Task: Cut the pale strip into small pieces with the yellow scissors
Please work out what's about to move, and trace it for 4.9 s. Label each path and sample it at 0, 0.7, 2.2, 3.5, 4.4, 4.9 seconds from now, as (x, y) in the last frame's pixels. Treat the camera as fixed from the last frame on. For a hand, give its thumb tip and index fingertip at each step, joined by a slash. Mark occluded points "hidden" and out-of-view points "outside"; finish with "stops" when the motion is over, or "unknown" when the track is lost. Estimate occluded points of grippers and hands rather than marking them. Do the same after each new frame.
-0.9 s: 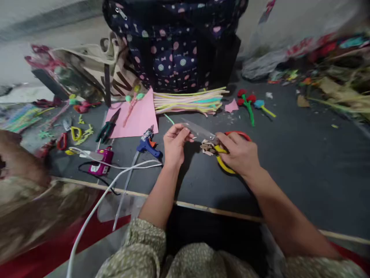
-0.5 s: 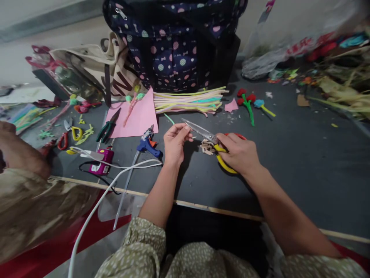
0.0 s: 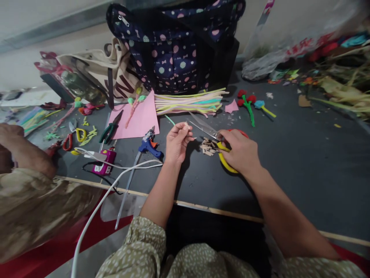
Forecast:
yellow and red handled scissors: (219, 139) (225, 133) (215, 140) stops
left hand: (189, 127)/(187, 125) (185, 137)/(186, 135) (183, 124)/(182, 124) (188, 128)/(184, 124) (190, 129)/(186, 125) (190, 129)/(187, 127)
right hand: (223, 144)/(218, 135) (229, 142)/(225, 132) (224, 145)/(215, 135) stops

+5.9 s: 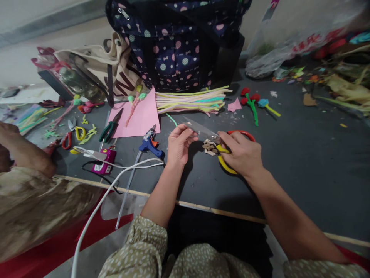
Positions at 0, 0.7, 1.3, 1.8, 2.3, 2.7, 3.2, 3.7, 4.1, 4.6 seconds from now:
yellow and red handled scissors: (217, 140) (217, 140) (223, 135) (218, 138) stops

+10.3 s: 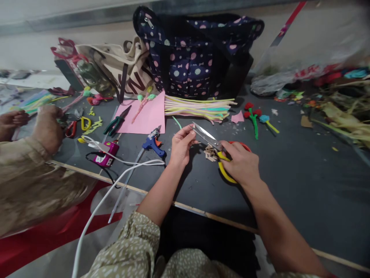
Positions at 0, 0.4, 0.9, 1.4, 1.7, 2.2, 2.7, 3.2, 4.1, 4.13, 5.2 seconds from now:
yellow and red handled scissors: (219, 147) (218, 146) (217, 146) (223, 143) (218, 145) (218, 145) (224, 143) (218, 145) (218, 146) (219, 146) (231, 142)
small pale strip piece: (194, 127) (193, 126) (192, 128) (191, 128) (191, 127) (191, 126) (191, 127) (192, 126) (191, 126) (191, 126) (200, 140)
left hand: (198, 132)/(194, 126) (197, 132)/(194, 126) (196, 132)/(192, 128) (194, 131)/(192, 125) (194, 130)/(190, 126) (194, 130)/(191, 127) (194, 130)/(192, 125) (194, 130)/(191, 124) (194, 131)/(191, 125) (194, 130)/(191, 125) (196, 142)/(199, 135)
right hand: (225, 152)/(221, 143) (224, 152)/(219, 143) (222, 153)/(219, 142) (225, 152)/(225, 139) (223, 152)/(221, 140) (223, 153)/(220, 139) (224, 152)/(225, 138) (223, 151)/(220, 140) (222, 153)/(219, 141) (222, 153)/(220, 140) (232, 151)/(233, 140)

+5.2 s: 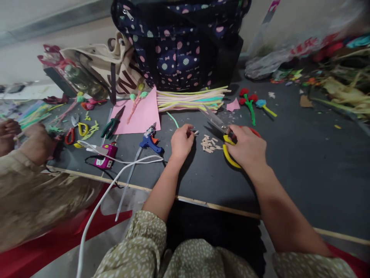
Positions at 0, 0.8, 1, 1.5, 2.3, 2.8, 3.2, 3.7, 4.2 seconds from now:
yellow and red handled scissors: (227, 131) (229, 130) (229, 130) (226, 132) (218, 134) (217, 137) (216, 137) (214, 139) (213, 139)
left hand: (192, 135)/(195, 128) (196, 135)/(199, 135) (197, 136)/(200, 136) (204, 139)/(206, 140) (192, 123)/(189, 125) (189, 123)/(186, 124) stops
right hand: (229, 140)/(229, 129) (230, 139)/(229, 129) (230, 139)/(229, 130) (228, 140)/(227, 131) (220, 144)/(217, 133) (221, 144)/(217, 133) (222, 143)/(217, 133) (221, 144)/(214, 135) (220, 144)/(213, 136)

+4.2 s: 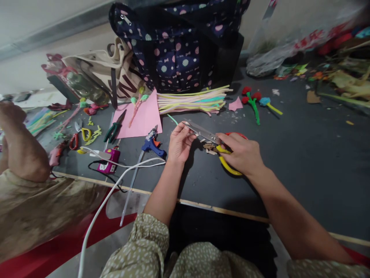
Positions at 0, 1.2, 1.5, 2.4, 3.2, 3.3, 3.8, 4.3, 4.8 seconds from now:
yellow and red handled scissors: (216, 140) (217, 141) (223, 134) (219, 139) stops

